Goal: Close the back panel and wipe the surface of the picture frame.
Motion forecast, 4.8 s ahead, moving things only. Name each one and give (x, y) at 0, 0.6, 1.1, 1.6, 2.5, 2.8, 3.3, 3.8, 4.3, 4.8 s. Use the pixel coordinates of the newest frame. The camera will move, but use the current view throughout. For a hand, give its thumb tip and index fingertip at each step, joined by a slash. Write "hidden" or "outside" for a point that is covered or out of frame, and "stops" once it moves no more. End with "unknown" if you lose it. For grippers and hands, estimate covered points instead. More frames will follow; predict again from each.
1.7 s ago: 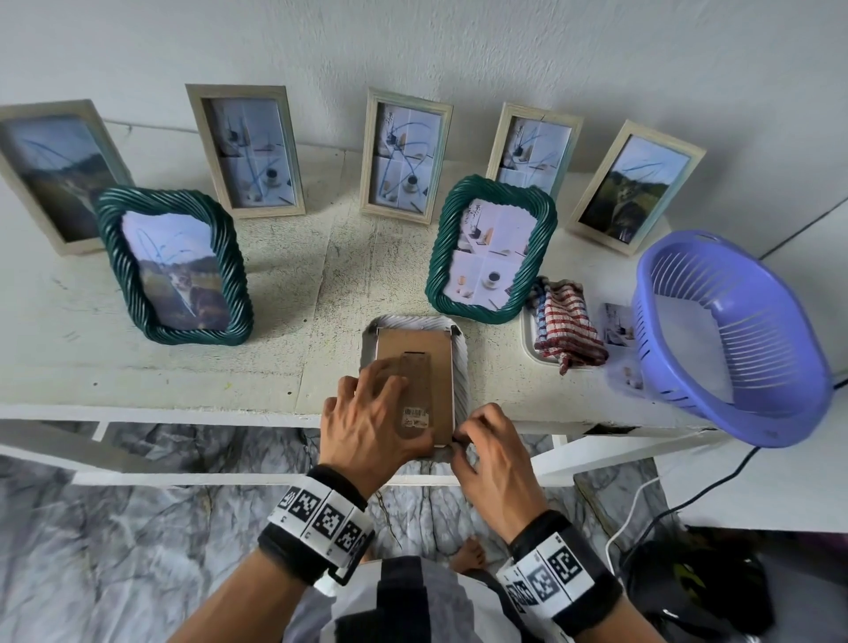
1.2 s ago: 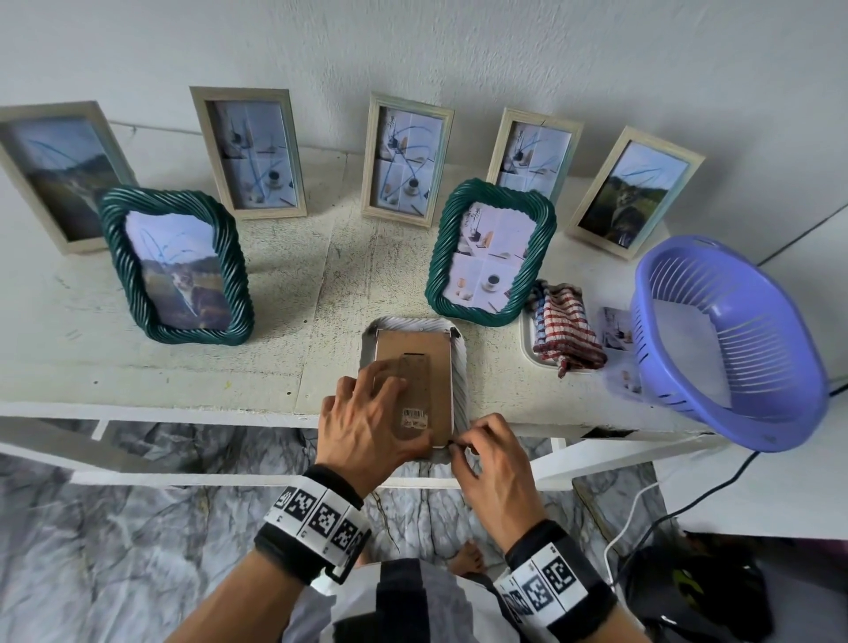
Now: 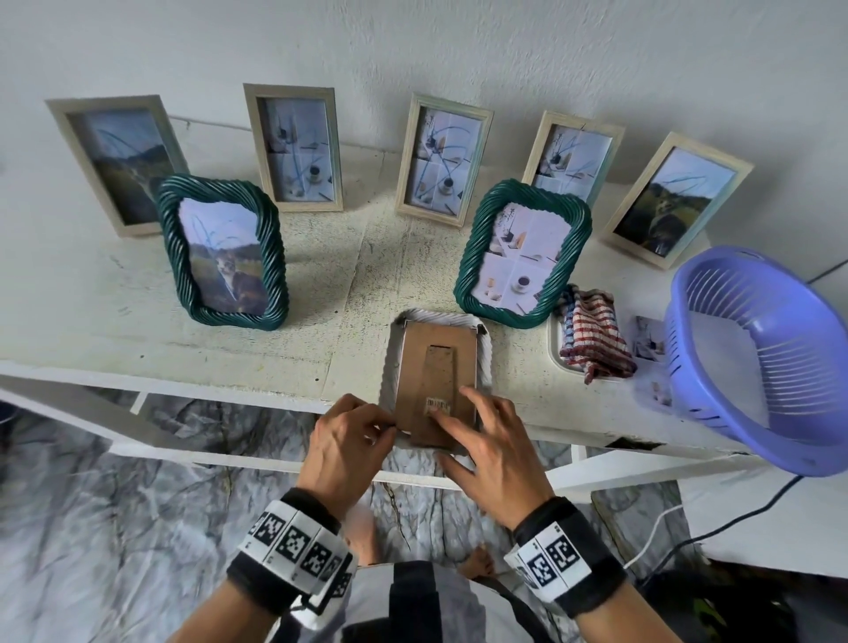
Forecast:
white rope-pattern picture frame: (435, 382) (436, 381) (439, 381) (440, 382) (440, 381) (433, 380) (433, 379) (432, 378) (440, 373) (494, 356)
left hand: (391, 431)/(396, 428) (392, 413)/(385, 408) (453, 385)/(454, 345) (453, 385)/(453, 344) (451, 383)/(441, 336) (426, 355)/(408, 317) (427, 334)/(402, 316) (426, 335)/(407, 323) (380, 283)/(401, 300) (439, 336)/(441, 315)
right hand: (443, 457)/(437, 412) (438, 454)/(435, 398) (475, 353)/(485, 340) (484, 348)/(483, 340) (455, 367)/(459, 341) (449, 385)/(453, 362) (448, 385)/(451, 358) (448, 385)/(452, 358) (418, 353)/(447, 357) (524, 335)/(522, 338)

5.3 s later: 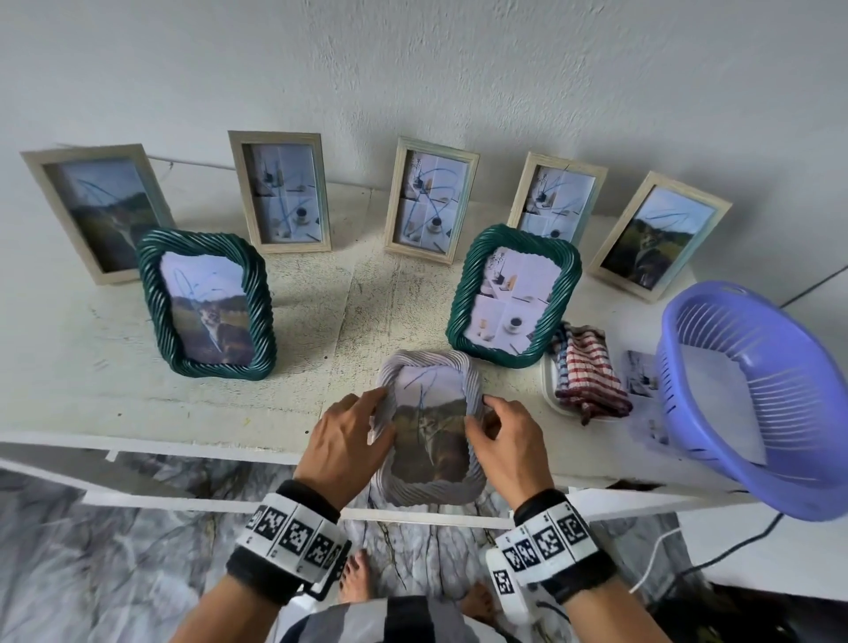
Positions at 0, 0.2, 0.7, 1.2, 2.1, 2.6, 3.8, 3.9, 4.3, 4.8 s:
checkered cloth: (588, 373) (588, 373) (577, 364) (569, 377) (407, 394) (422, 419) (420, 419) (420, 458) (434, 457) (420, 444)
left hand: (397, 423)/(387, 391) (394, 426)/(381, 399) (409, 505)/(391, 384) (412, 517)/(386, 389) (410, 511)/(387, 387) (405, 516)/(387, 383) (408, 508)/(401, 395) stops
right hand: (468, 417)/(480, 401) (467, 417)/(480, 404) (560, 354)/(576, 345) (558, 367)/(571, 347) (427, 422)/(416, 410) (450, 442)/(435, 422) (457, 459)/(434, 421) (460, 498)/(434, 463) (472, 492)/(443, 459) (459, 474)/(430, 450)

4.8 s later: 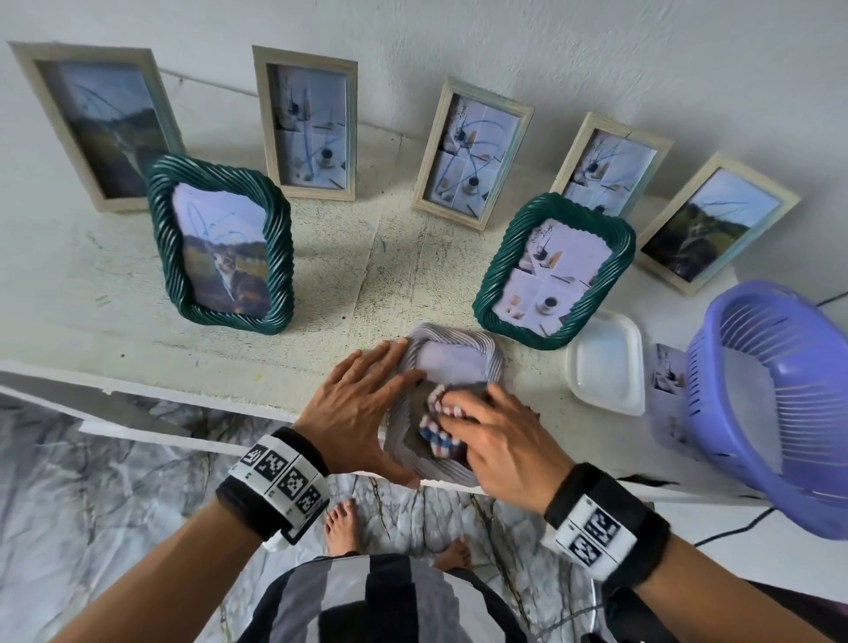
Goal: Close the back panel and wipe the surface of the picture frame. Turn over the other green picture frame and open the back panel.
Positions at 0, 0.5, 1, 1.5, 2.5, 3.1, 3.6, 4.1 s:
white rope-pattern picture frame: (441, 404) (443, 404) (446, 406) (447, 406) (460, 404) (463, 372) (466, 383) (456, 350)
checkered cloth: (441, 422) (424, 446) (473, 366) (622, 360) (614, 358) stops
left hand: (422, 483)/(422, 364) (423, 486)/(420, 365) (422, 486)/(423, 364) (426, 485)/(427, 355) (451, 493)/(420, 366) (494, 371)/(461, 318) (501, 409)/(452, 309) (497, 421)/(408, 287)
right hand: (474, 454)/(447, 426) (457, 475)/(429, 450) (498, 388)/(478, 358) (627, 342)/(635, 342) (500, 406)/(488, 411) (484, 392)/(480, 361) (516, 388)/(513, 365) (551, 288)/(476, 298)

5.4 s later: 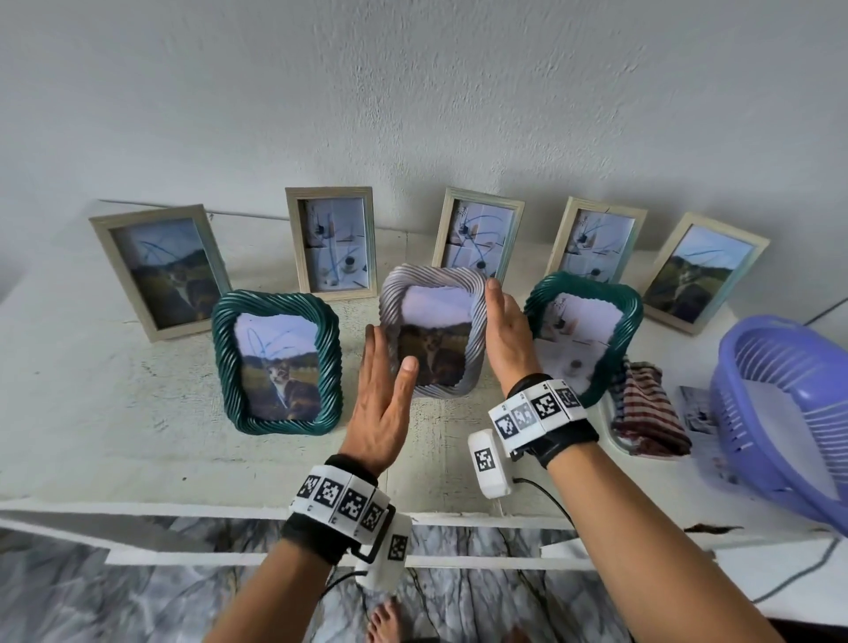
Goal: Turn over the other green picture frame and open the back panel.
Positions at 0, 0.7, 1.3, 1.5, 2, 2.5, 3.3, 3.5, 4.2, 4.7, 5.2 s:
green rope-pattern picture frame: (277, 362) (277, 362) (374, 412) (466, 437) (550, 451) (519, 484) (517, 497) (516, 496) (516, 497) (515, 497) (524, 499)
cat photo: (278, 366) (278, 366) (374, 415) (466, 437) (540, 430) hidden hidden hidden hidden hidden hidden
left hand: (412, 363)/(381, 325) (219, 381)/(204, 344) (273, 430)/(298, 376) (405, 433)/(404, 387) (608, 483)/(524, 384) (466, 462)/(465, 454) (527, 492)/(461, 424) (527, 492)/(460, 423) (520, 471)/(480, 420) (519, 482)/(467, 446) (535, 534)/(465, 441)
right hand: (492, 279)/(475, 293) (349, 355)/(356, 335) (428, 382)/(415, 369) (515, 403)/(501, 382) (607, 417)/(558, 411) (574, 470)/(572, 462) (560, 457)/(536, 426) (563, 462)/(550, 448) (523, 479)/(548, 439) (524, 480)/(549, 440) (583, 538)/(558, 534)

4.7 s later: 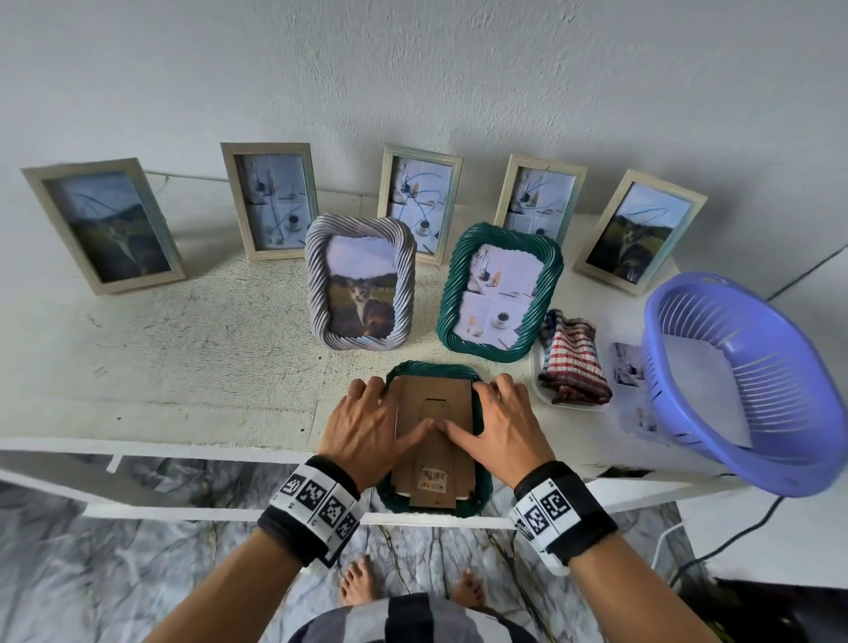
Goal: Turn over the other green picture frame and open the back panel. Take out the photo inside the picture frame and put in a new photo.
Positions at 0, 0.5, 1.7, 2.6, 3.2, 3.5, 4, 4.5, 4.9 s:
brown back panel of green frame: (433, 439) (433, 436) (432, 435) (447, 417) (316, 409) (308, 415) stops
left hand: (433, 422)/(395, 394) (439, 467)/(389, 387) (400, 483)/(383, 443) (387, 455)/(398, 442) (280, 418)/(291, 410) (272, 425)/(266, 424) (362, 431)/(369, 428) (384, 431)/(398, 434) (384, 431)/(401, 429)
right hand: (442, 422)/(475, 390) (486, 472)/(468, 471) (464, 478)/(448, 460) (444, 441)/(458, 408) (320, 419)/(328, 404) (311, 426)/(321, 424) (409, 421)/(424, 417) (386, 457)/(435, 444) (400, 450)/(432, 445)

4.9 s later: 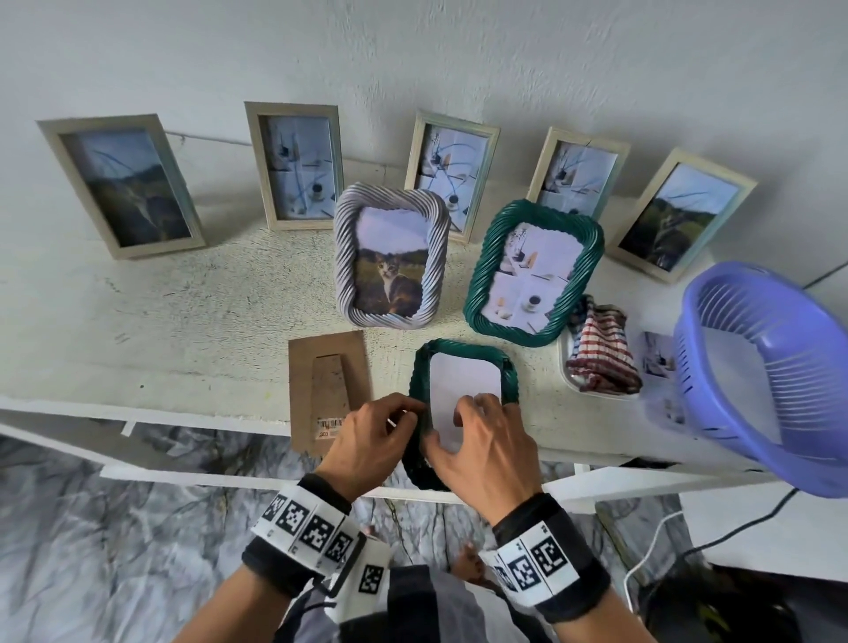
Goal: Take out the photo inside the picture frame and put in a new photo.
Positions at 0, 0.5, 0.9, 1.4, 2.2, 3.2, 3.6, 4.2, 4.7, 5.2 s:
cat photo: (464, 404) (501, 397) (520, 381) (606, 373) (707, 373) hidden hidden hidden (663, 373) (663, 373)
white-backed photo with rounded corners: (741, 383) (741, 383) (741, 383) (741, 383) (741, 383) (731, 383) (728, 377) (748, 320) (479, 383) (462, 411)
purple plastic basket: (771, 378) (771, 378) (771, 378) (771, 378) (841, 375) (807, 377) (809, 372) (803, 389) stops
left hand: (411, 412)/(428, 410) (422, 420)/(431, 407) (427, 413)/(436, 404) (537, 388)/(537, 373) (652, 381)/(652, 374) (692, 363)/(695, 357) (691, 362)/(688, 353) (707, 309)/(699, 307) (456, 376)/(449, 375) (431, 401)/(426, 384)
right hand: (429, 432)/(459, 428) (511, 414)/(509, 435) (569, 405)/(554, 401) (636, 413)/(631, 404) (763, 401)/(767, 404) (710, 349)/(721, 334) (723, 315)/(716, 306) (774, 247)/(759, 232) (521, 378)/(523, 353) (499, 400)/(500, 378)

